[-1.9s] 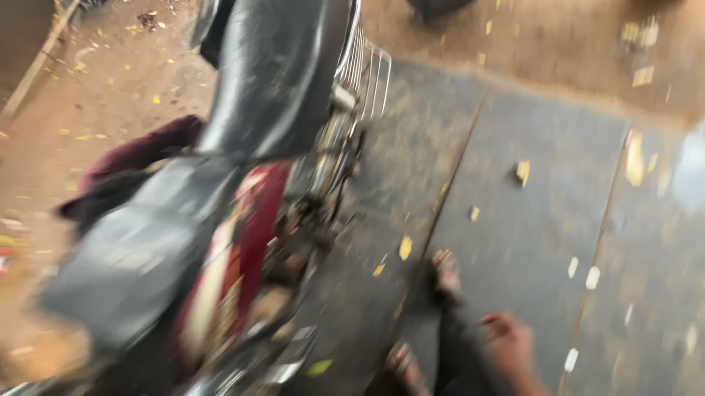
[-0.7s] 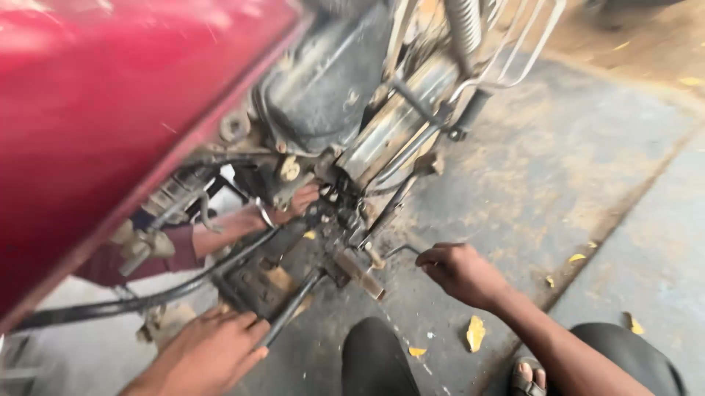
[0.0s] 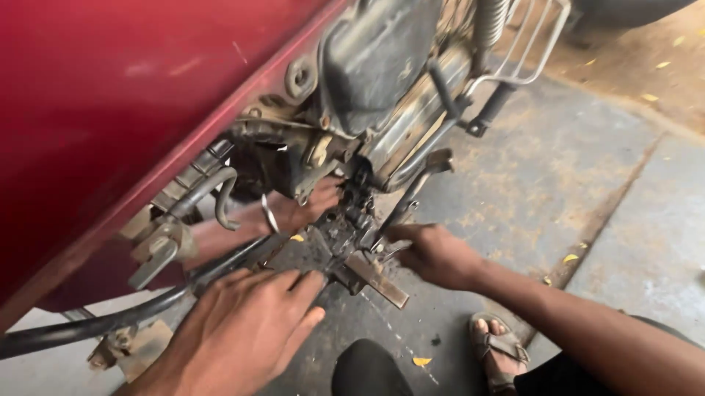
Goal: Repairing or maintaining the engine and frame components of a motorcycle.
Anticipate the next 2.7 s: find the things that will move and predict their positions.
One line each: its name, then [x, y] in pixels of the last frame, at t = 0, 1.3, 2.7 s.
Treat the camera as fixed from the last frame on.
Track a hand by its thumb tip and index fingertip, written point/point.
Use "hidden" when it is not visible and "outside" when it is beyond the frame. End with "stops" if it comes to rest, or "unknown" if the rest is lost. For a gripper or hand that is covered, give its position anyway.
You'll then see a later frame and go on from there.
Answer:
left hand: [314, 317]/[303, 297] [268, 354]/[281, 329] outside/[293, 390]
right hand: [398, 257]/[384, 236] [313, 222]/[312, 181] [346, 261]/[345, 259]

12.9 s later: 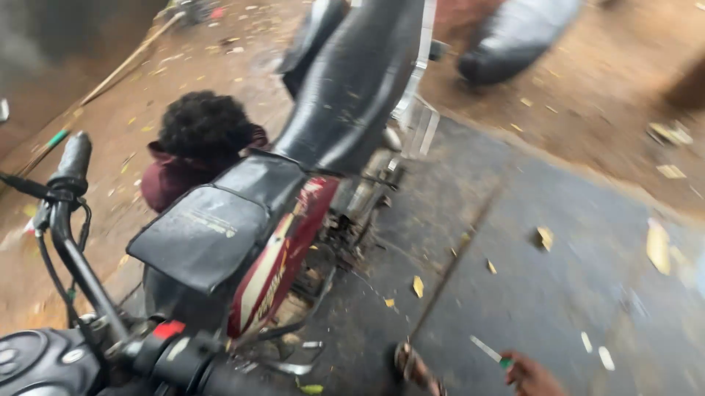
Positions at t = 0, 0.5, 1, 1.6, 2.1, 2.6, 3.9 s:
green-handled screwdriver: [496, 356] [382, 256] [382, 237] [383, 214] [359, 213] hidden [342, 228]
right hand: [509, 365]/[502, 356] [388, 259]/[383, 255] [406, 236]/[401, 232] [382, 215]/[379, 213] [360, 213]/[359, 212] [356, 212]/[355, 212] [349, 227]/[349, 228]

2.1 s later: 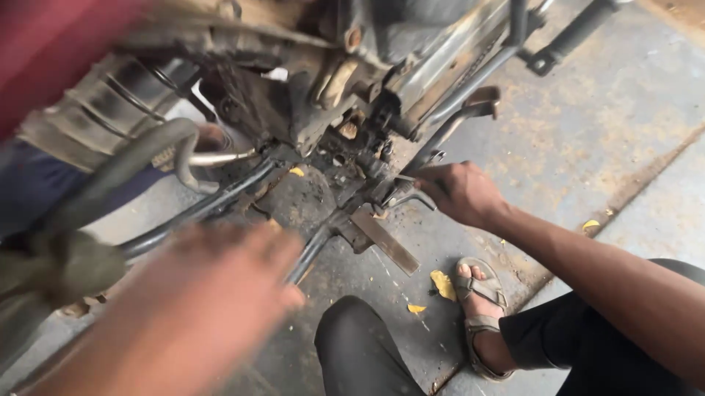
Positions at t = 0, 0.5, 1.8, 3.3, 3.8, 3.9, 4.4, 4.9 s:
green-handled screwdriver: [414, 180] hidden [361, 201] [335, 214] hidden hidden hidden hidden
left hand: [285, 316]/[278, 265] [239, 328]/[251, 262] [326, 356]/[326, 362] [329, 367]/[322, 365] [317, 378]/[300, 340] [273, 350]/[262, 321] [180, 297]/[183, 269] [203, 260]/[182, 240]
right hand: [418, 184]/[413, 176] [407, 176]/[401, 171] [378, 205]/[377, 204] [351, 214]/[352, 216] [368, 232]/[365, 233] [362, 233]/[355, 229] [372, 248]/[348, 225] [382, 246]/[376, 243]

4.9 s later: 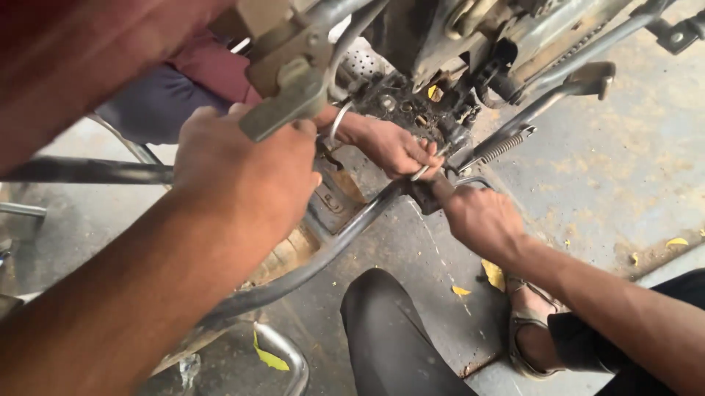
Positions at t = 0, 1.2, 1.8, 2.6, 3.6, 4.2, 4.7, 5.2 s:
green-handled screwdriver: hidden hidden [366, 185] [396, 163] [392, 153] [376, 163] [383, 160] [389, 156]
left hand: [312, 172]/[292, 147] [221, 201]/[209, 190] [433, 137]/[437, 126] [331, 178]/[316, 159] [323, 172]/[315, 160] [327, 169]/[323, 160] [323, 184]/[321, 167] [326, 181]/[327, 168]
right hand: [459, 216]/[451, 213] [414, 201]/[409, 190] [364, 184]/[358, 169] [393, 171]/[395, 164] [385, 170]/[382, 163] [375, 169]/[372, 159] [373, 177]/[375, 167] [379, 171]/[379, 162]

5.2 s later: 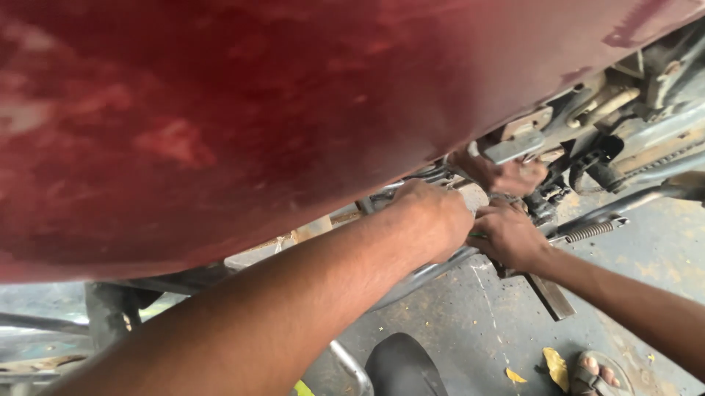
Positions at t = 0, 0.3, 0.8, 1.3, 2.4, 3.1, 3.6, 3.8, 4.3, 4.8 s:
green-handled screwdriver: [476, 235] [473, 238] [469, 242] hidden [483, 245] [462, 251] [459, 248] [461, 246] [457, 253] hidden
left hand: [432, 244]/[432, 232] [432, 250]/[433, 235] [420, 242]/[417, 234] [413, 245]/[412, 236] [414, 238]/[407, 231] [411, 237]/[407, 231] [409, 239]/[403, 233] [409, 241]/[404, 236] [410, 241]/[405, 237] [426, 243]/[420, 236]
right hand: [464, 246]/[464, 238] [463, 245]/[466, 233] [463, 253]/[461, 244] [475, 236]/[474, 232] [470, 262]/[463, 257] [454, 258]/[446, 255] [451, 262]/[444, 253] [452, 259]/[449, 258] [457, 257]/[452, 252] [454, 263]/[445, 261]

